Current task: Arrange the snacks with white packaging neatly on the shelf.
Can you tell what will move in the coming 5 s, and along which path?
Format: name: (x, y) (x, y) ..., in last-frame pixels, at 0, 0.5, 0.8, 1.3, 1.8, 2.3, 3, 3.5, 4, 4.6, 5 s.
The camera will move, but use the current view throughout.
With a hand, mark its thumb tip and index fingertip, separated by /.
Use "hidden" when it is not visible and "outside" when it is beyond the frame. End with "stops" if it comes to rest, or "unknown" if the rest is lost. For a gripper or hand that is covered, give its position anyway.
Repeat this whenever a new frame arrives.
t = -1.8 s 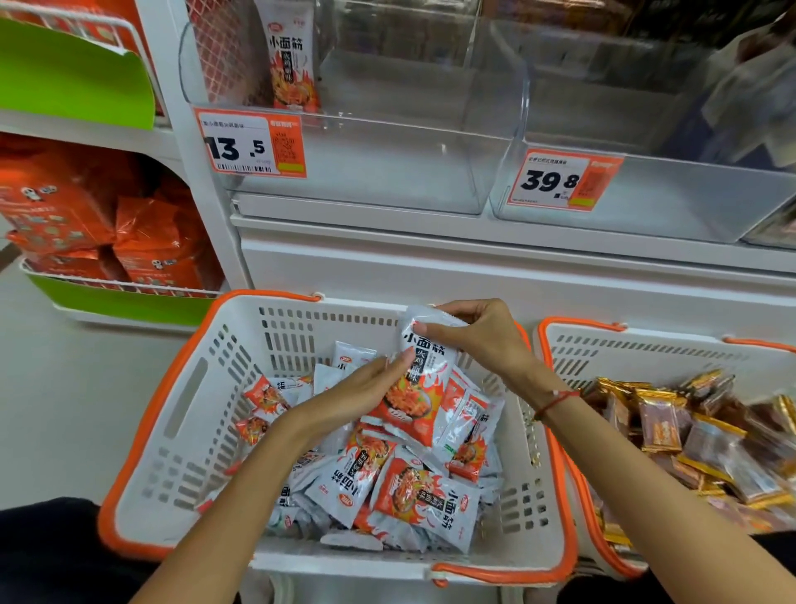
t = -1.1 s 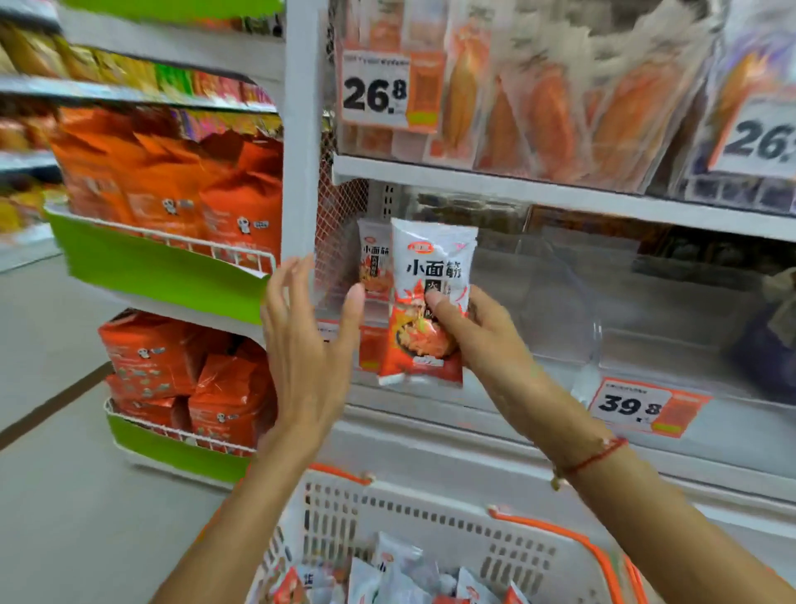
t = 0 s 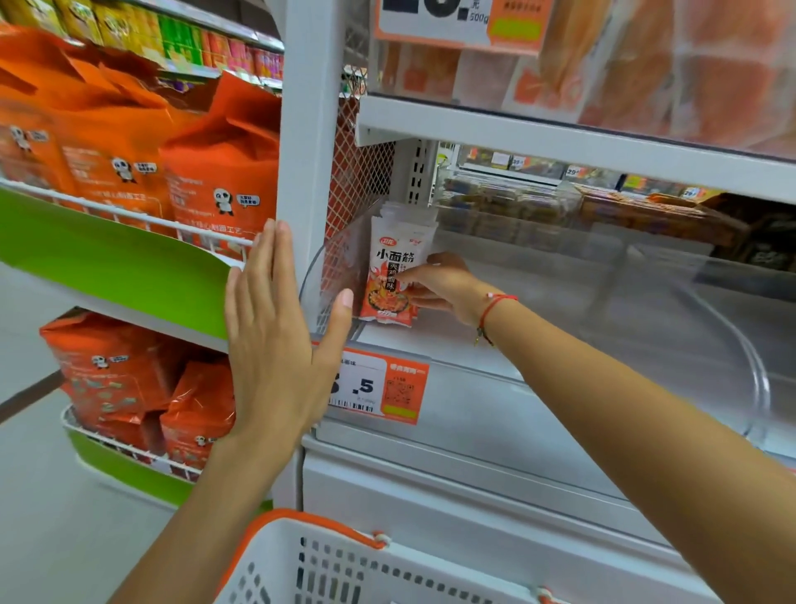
left hand: (342, 288)/(277, 220) (426, 381)/(414, 330) outside outside outside outside outside outside outside outside outside
right hand: (395, 280)/(405, 269) (601, 467)/(591, 397) outside outside outside outside outside outside outside outside outside

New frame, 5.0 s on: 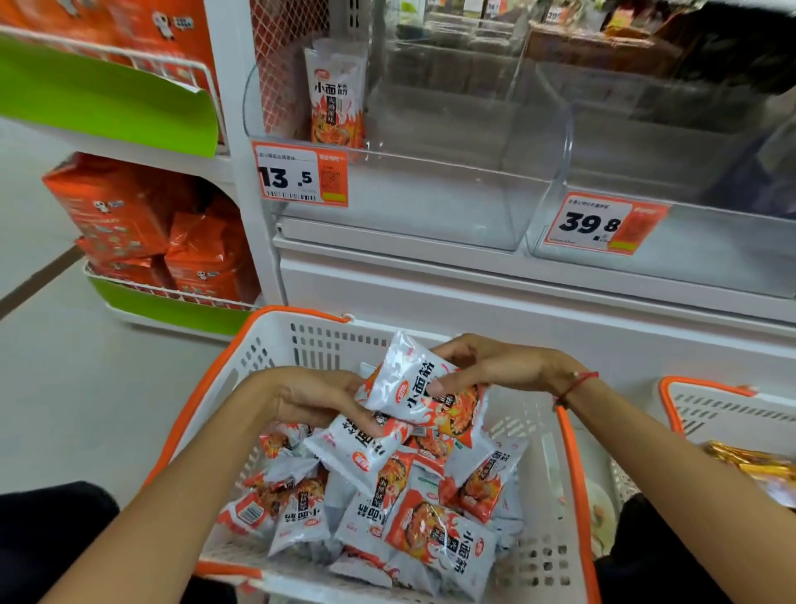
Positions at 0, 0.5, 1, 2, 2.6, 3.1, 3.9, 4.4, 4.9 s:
white and orange snack packet: (427, 386) (422, 350) (382, 266) (323, 116) (325, 114) (320, 107) stops
white and orange snack packet: (357, 446) (371, 339) (356, 302) (321, 67) (329, 63) hidden hidden hidden hidden
white and orange snack packet: hidden hidden hidden hidden hidden hidden (401, 416) (404, 406) (404, 367)
left hand: (380, 439)/(405, 415) (360, 338)/(354, 321) (296, 178)/(327, 185) (291, 98)/(231, 29) (292, 101)/(231, 30) (296, 104)/(235, 28) (362, 433)/(370, 400) (403, 418)/(395, 360) (379, 364)/(372, 357)
right hand: (424, 391)/(409, 387) (413, 335)/(411, 343) (380, 263)/(371, 251) (316, 126)/(336, 116) (325, 129)/(354, 94) (332, 122)/(333, 108) (424, 416)/(410, 398) (421, 389)/(417, 390) (428, 358)/(426, 352)

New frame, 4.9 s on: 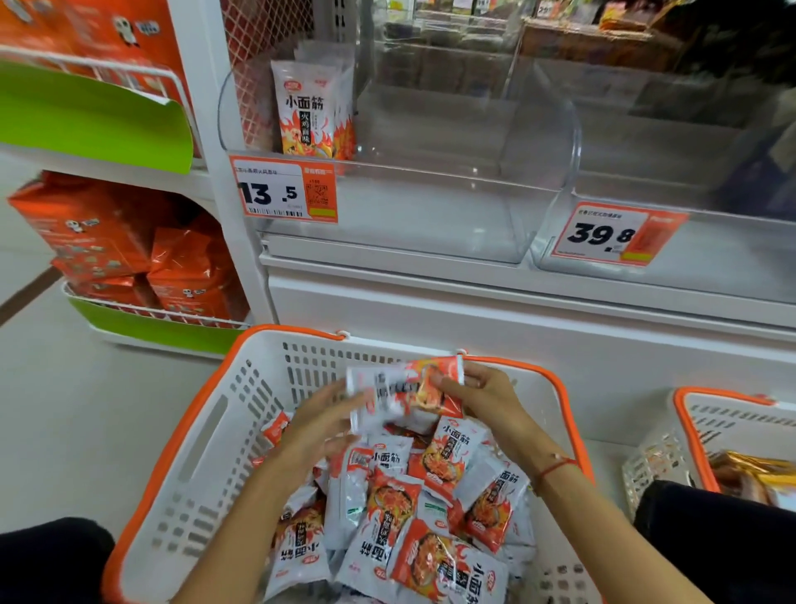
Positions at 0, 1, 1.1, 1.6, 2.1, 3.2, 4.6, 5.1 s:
white and orange snack packet: (404, 390) (430, 336) (404, 346) (369, 367) (399, 179) (305, 128) stops
white and orange snack packet: (379, 533) (353, 388) (366, 385) (343, 344) (306, 101) hidden hidden hidden
white and orange snack packet: (449, 453) (449, 453) (449, 453) (449, 453) (449, 453) hidden (443, 456) (411, 422)
left hand: (377, 390)/(369, 378) (338, 381)/(347, 384) (352, 379)/(356, 380) (366, 336)/(367, 332) (273, 145)/(255, 114) (280, 139)/(208, 70) (355, 490)/(369, 444) (421, 425)/(420, 424)
right hand: (430, 380)/(427, 371) (445, 343)/(442, 341) (418, 356)/(420, 356) (372, 397)/(394, 367) (380, 200)/(397, 148) (316, 128)/(317, 77) (431, 460)/(478, 427) (427, 436)/(437, 391)

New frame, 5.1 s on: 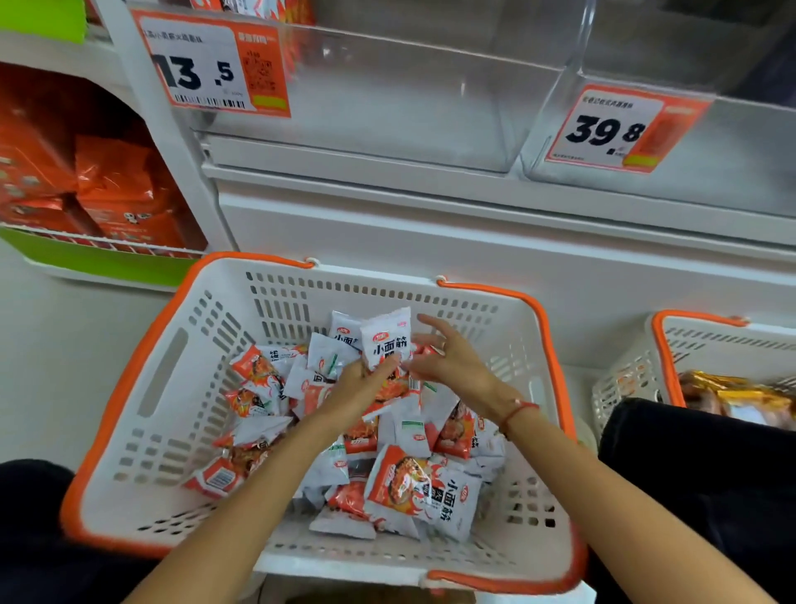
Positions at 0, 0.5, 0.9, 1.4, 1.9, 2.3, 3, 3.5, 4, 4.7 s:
white and orange snack packet: (423, 491) (416, 485) (386, 364) (331, 186) outside outside outside outside stops
white and orange snack packet: (388, 352) (353, 366) (381, 298) (292, 118) hidden outside outside hidden hidden hidden
white and orange snack packet: hidden hidden hidden hidden hidden hidden hidden (396, 409) (396, 409) (358, 396)
white and orange snack packet: (359, 404) (359, 404) (359, 404) (359, 404) (359, 404) (359, 404) (359, 404) (359, 404) (359, 404) (301, 318)
left hand: (397, 354)/(396, 354) (361, 369)/(361, 360) (383, 320)/(397, 322) (341, 207)/(349, 183) outside outside (224, 27)/outside (316, 297)/(323, 279) (333, 404)/(327, 373) (309, 318)/(310, 332)
right hand: (403, 365)/(415, 320) (432, 483)/(442, 468) (392, 338)/(390, 301) (360, 240)/(380, 179) outside (209, 19)/(224, 18) outside (414, 327)/(398, 323) (393, 446)/(384, 389) (375, 357)/(374, 369)

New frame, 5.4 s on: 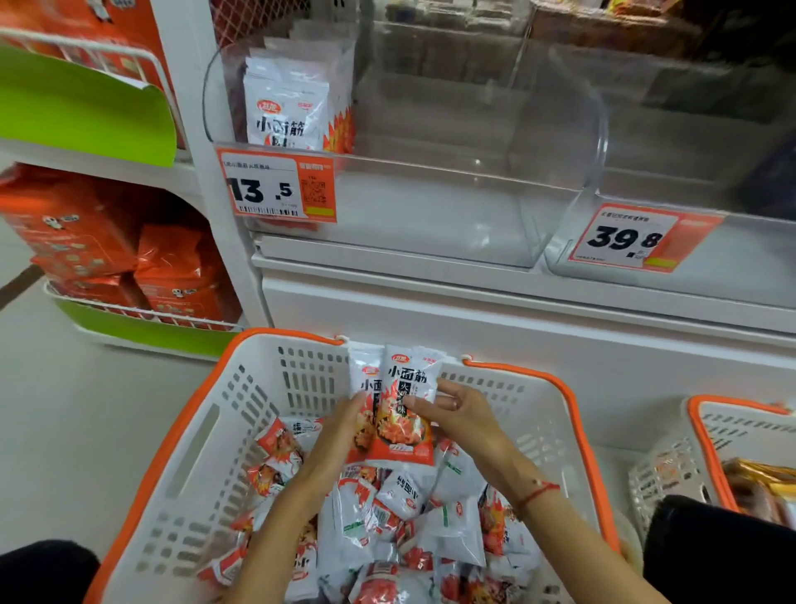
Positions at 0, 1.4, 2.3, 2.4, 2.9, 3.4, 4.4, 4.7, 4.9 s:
white and orange snack packet: (408, 405) (375, 95) (378, 103) stops
white and orange snack packet: (366, 401) (365, 50) hidden hidden hidden hidden hidden hidden hidden
left hand: (377, 375)/(370, 379) (285, 129)/(209, 56) (284, 128)/(206, 59) (284, 129)/(210, 63) (284, 131)/(222, 73) (282, 127)/(212, 71) (352, 526)/(364, 486) (331, 486)/(326, 448) (381, 465)/(378, 457)
right hand: (404, 406)/(415, 398) (368, 99)/(377, 89) (376, 72)/(405, 54) (383, 68)/(413, 48) (389, 73)/(404, 68) (397, 122)/(430, 80) (464, 496)/(462, 446) (443, 561)/(424, 515) (443, 504)/(435, 478)

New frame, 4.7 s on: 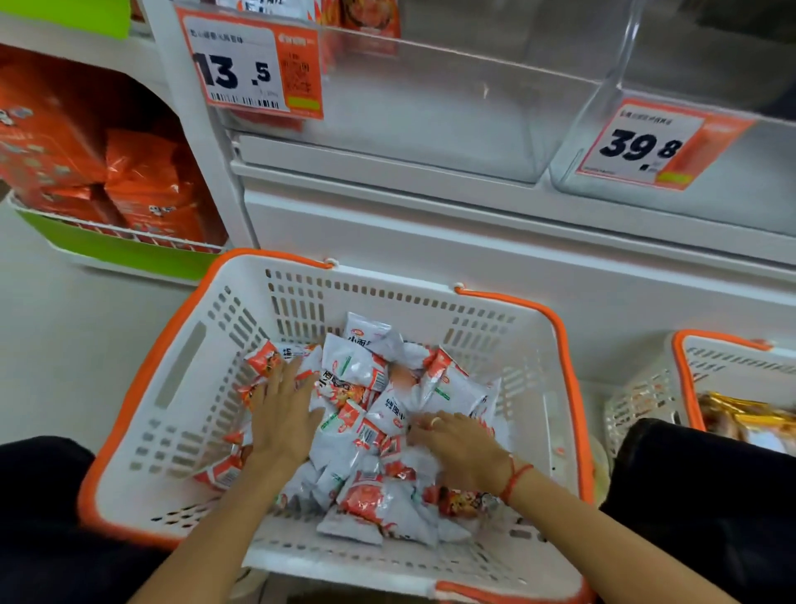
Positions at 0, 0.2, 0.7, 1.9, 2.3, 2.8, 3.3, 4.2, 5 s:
white and orange snack packet: hidden hidden (395, 347) (352, 357) (363, 288) (344, 124) outside outside outside
white and orange snack packet: hidden hidden (367, 458) (394, 382) (390, 295) (388, 173) outside outside outside
left hand: (321, 405)/(316, 371) (369, 385)/(367, 380) (376, 317)/(357, 352) (378, 332)/(369, 314) (389, 285)/(368, 263) (356, 147)/(360, 120) outside outside (324, 162)/(334, 142)
right hand: (426, 472)/(409, 433) (429, 423)/(422, 400) (402, 337)/(400, 351) (406, 359)/(403, 353) (393, 262)/(410, 237) (358, 181)/(366, 149) outside outside (429, 252)/(412, 237)

